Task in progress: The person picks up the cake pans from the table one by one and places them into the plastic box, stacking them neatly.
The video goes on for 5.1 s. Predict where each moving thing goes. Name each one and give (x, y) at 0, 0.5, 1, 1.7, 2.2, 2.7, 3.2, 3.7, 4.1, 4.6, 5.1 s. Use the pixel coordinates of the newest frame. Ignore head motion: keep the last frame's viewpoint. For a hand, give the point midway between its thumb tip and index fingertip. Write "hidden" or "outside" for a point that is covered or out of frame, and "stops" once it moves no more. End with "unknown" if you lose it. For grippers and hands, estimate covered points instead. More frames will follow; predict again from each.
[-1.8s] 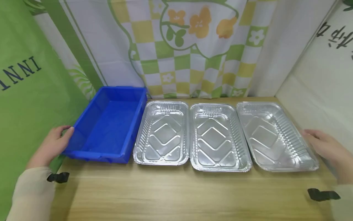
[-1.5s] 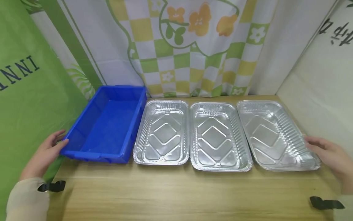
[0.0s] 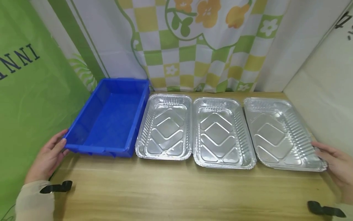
aluminum foil cake pan: (282, 133) (284, 129) (281, 125) (271, 121) (261, 118) (254, 116) (250, 117) (245, 117) (245, 114) (240, 114) (235, 113)
right hand: (312, 146) (314, 143) (312, 138) (303, 135) (292, 132) (283, 130) (277, 130) (273, 129) (273, 129) (268, 128) (263, 128)

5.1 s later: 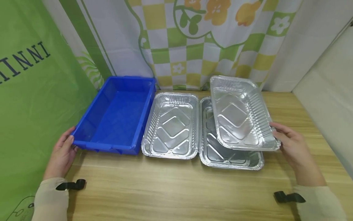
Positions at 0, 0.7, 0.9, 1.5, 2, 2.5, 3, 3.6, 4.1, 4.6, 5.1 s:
aluminum foil cake pan: (243, 113) (235, 112) (233, 111) (224, 111) (214, 110) (201, 108) (191, 106) (186, 106) (176, 105) (174, 105) (163, 105)
left hand: (79, 131) (79, 131) (79, 131) (79, 131) (78, 131) (79, 131) (79, 132) (90, 132) (90, 132) (96, 131) (97, 131)
right hand: (271, 128) (263, 126) (261, 126) (253, 123) (243, 121) (232, 119) (222, 117) (219, 117) (210, 116) (209, 116) (197, 116)

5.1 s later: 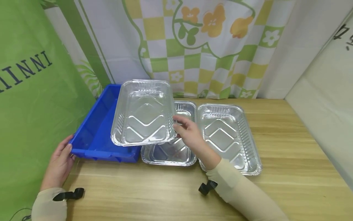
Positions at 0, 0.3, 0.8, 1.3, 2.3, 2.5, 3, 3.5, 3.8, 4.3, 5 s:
aluminum foil cake pan: (144, 112) (136, 113) (122, 112) (119, 113) (118, 123) stops
right hand: (175, 121) (167, 122) (152, 122) (144, 124) (137, 132) (139, 133) (165, 118) (208, 115) (226, 118) (251, 127) (256, 140)

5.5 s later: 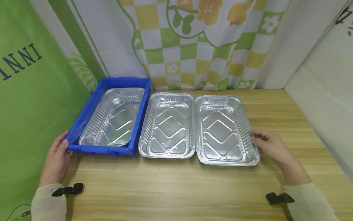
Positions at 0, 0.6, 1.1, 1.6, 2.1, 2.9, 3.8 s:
aluminum foil cake pan: (226, 130) (226, 129) (229, 125) (228, 122) (221, 119) (206, 115) (190, 112)
right hand: (250, 135) (252, 135) (254, 132) (255, 129) (250, 125) (236, 121) (221, 118)

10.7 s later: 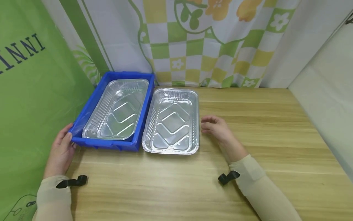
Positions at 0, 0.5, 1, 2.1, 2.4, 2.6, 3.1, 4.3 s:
aluminum foil cake pan: (172, 121) (172, 121) (172, 121) (175, 120) (175, 118) (176, 116) (175, 112) (165, 106)
right hand: (203, 123) (201, 123) (199, 124) (201, 122) (203, 121) (204, 119) (205, 116) (196, 111)

